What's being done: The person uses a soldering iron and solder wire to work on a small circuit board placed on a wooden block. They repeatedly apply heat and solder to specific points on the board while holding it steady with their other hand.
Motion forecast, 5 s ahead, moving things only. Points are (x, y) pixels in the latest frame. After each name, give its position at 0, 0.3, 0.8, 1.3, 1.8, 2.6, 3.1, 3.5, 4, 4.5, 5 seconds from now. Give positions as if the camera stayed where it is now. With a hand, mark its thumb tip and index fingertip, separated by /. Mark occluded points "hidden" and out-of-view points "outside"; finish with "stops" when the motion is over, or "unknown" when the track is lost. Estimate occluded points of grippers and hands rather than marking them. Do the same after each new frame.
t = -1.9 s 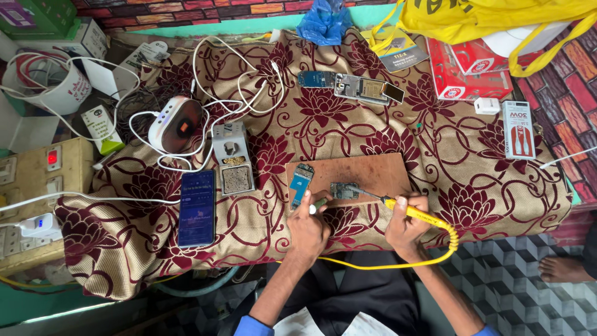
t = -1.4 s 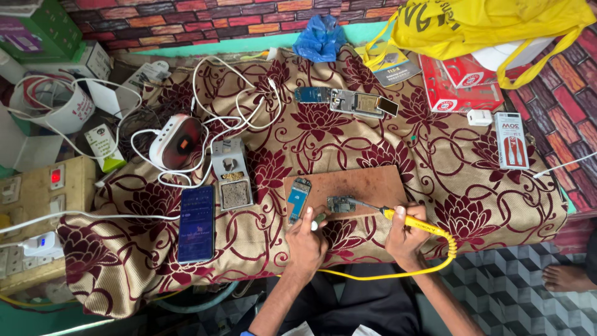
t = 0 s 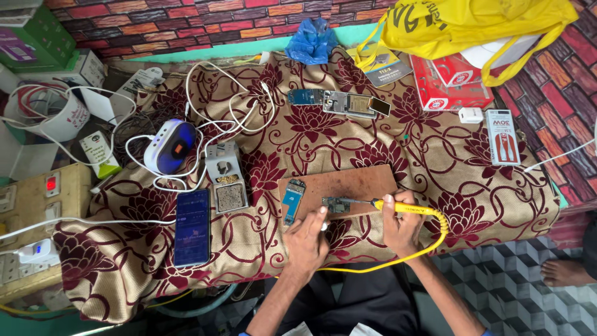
yellow soldering iron: (386, 205) (403, 209) (393, 218) (401, 215) (388, 223) (394, 218) (391, 222) (391, 221) (383, 234) (368, 240) (378, 238)
green screwdriver with white cap: (325, 223) (323, 219) (312, 222) (314, 225) (315, 222) (311, 223) (311, 223) (313, 225) (316, 229) stops
left hand: (317, 225)/(322, 205) (313, 226)/(318, 205) (310, 222)/(308, 211) (311, 227)/(310, 214) (312, 225)/(311, 208) (313, 223)/(308, 208) (313, 224)/(308, 210) (313, 226)/(310, 210) (313, 228)/(313, 212) stops
right hand: (387, 198)/(391, 205) (409, 202)/(409, 206) (398, 211)/(395, 214) (410, 212)/(406, 210) (389, 219)/(395, 217) (404, 219)/(396, 212) (399, 223)/(393, 214) (399, 222)/(394, 214) (386, 227)/(390, 226) (368, 240)/(370, 232) (376, 237)/(379, 228)

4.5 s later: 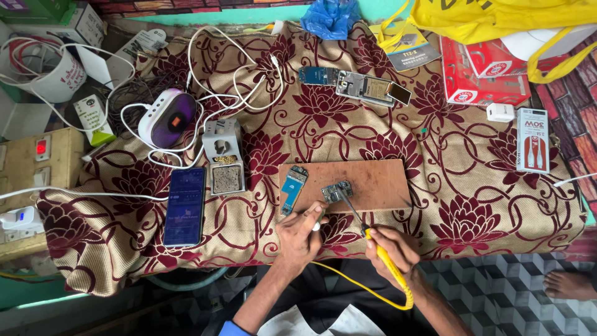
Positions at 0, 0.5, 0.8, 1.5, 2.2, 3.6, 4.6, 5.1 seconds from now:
yellow soldering iron: (372, 239) (383, 238) (382, 237) (383, 237) (378, 241) (385, 240) (389, 237) (388, 235)
right hand: (372, 238)/(375, 231) (381, 236)/(385, 227) (379, 236)/(386, 226) (378, 235)/(386, 224) (379, 237)/(382, 235) (385, 236)/(389, 229) stops

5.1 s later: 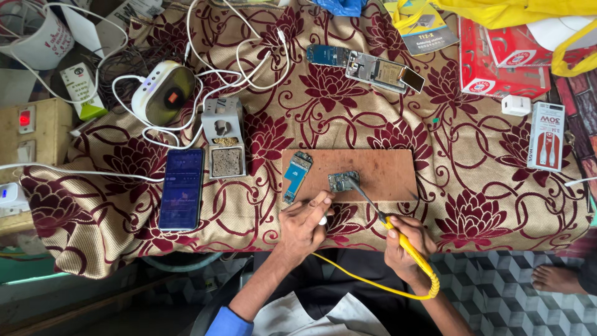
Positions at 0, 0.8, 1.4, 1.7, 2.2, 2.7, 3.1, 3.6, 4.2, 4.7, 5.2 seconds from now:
yellow soldering iron: (392, 228) (396, 227) (419, 216) (417, 222) (406, 209) (414, 211) (417, 211) (412, 216) (419, 204) (420, 203) (423, 194)
green screwdriver with white cap: (323, 217) (322, 218) (325, 226) (333, 218) (333, 224) (339, 215) (337, 167) (327, 177) (315, 187) (328, 188) (319, 187)
small dark green circuit board: (343, 181) (343, 180) (348, 182) (353, 181) (344, 182) (349, 179) (350, 182) (356, 178) (354, 174) (353, 168) (350, 168)
left hand: (317, 217)/(328, 198) (317, 217)/(326, 197) (322, 222)/(331, 208) (326, 220)/(333, 204) (333, 226)/(338, 212) (335, 221)/(341, 208) (330, 179)/(335, 169) (322, 182)/(324, 174) (314, 181)/(320, 175) (323, 190)/(330, 180) (317, 192)/(322, 180)
right hand: (392, 225)/(397, 219) (400, 223)/(404, 220) (427, 224)/(425, 209) (426, 219)/(424, 219) (411, 211)/(411, 202) (423, 213)/(418, 202) (424, 220)/(420, 203) (414, 224)/(416, 208) (438, 204)/(421, 197) (436, 200)/(418, 197) (440, 189)/(424, 189)

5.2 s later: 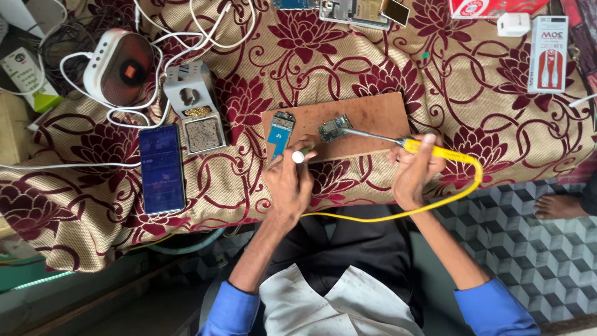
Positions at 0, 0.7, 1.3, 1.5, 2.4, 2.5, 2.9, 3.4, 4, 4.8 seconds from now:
yellow soldering iron: (415, 147) (416, 151) (416, 148) (408, 153) (399, 152) (399, 152) (394, 153) (395, 154) (393, 159) (392, 158)
green screwdriver with white cap: (302, 153) (307, 138) (303, 149) (308, 153) (302, 166) stops
left hand: (301, 159)/(304, 146) (301, 147)/(305, 131) (296, 164)/(302, 144) (299, 167)/(308, 146) (298, 169)/(306, 156) (299, 168)/(305, 156) (300, 169)/(307, 152) stops
right hand: (433, 138)/(416, 141) (434, 145)/(415, 146) (436, 141)/(415, 143) (424, 144)/(408, 146) (411, 145)/(400, 146) (411, 144)/(400, 145) (404, 145)/(394, 147) (402, 147)/(393, 149) (400, 150)/(391, 152) (400, 152)/(391, 152)

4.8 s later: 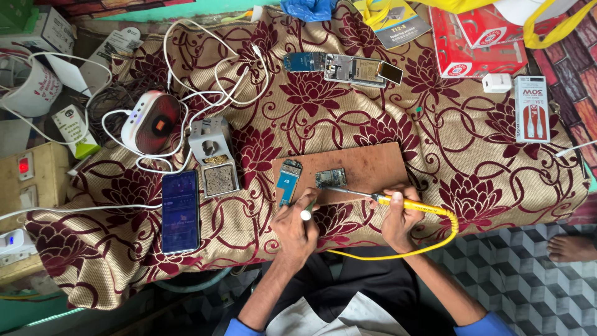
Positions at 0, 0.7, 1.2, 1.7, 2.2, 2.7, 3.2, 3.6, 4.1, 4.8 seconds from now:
yellow soldering iron: (388, 201) (388, 202) (389, 201) (385, 206) (378, 198) (360, 176) (355, 166) (363, 177) (381, 190) (373, 190)
right hand: (395, 195)/(387, 194) (394, 194)/(387, 196) (394, 193)/(388, 195) (390, 197)/(387, 200) (380, 189)/(382, 199) (346, 165)/(364, 182) (340, 162)/(359, 174) (360, 163)/(370, 185) (387, 178)/(385, 187) (375, 178)/(379, 193)

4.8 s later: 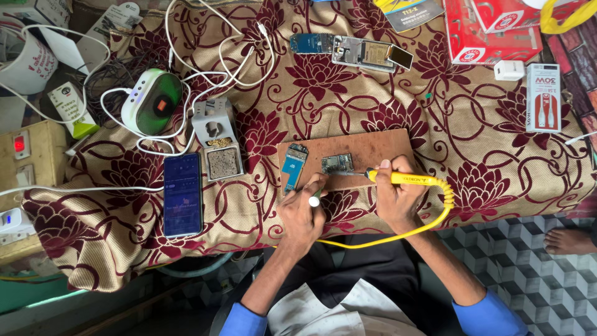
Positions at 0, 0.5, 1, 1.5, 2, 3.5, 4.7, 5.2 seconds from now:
yellow soldering iron: (380, 175) (380, 169) (408, 175) (416, 183) (417, 183) (417, 181) (419, 185) (428, 181)
green screwdriver with white cap: (316, 196) (317, 196) (314, 192) (311, 190) (303, 192) (315, 187) (308, 193) (304, 194)
left hand: (311, 199)/(318, 181) (312, 199)/(318, 184) (311, 194)/(318, 183) (310, 192)/(312, 182) (306, 189)/(306, 181) (317, 187)/(318, 177) (307, 194)/(312, 181) (305, 197)/(307, 187)
right hand: (383, 163)/(386, 178) (370, 156)/(385, 176) (418, 168)/(414, 171) (427, 184)/(420, 176) (427, 185)/(420, 176) (437, 185)/(420, 174) (435, 180)/(419, 184) (445, 169)/(429, 178)

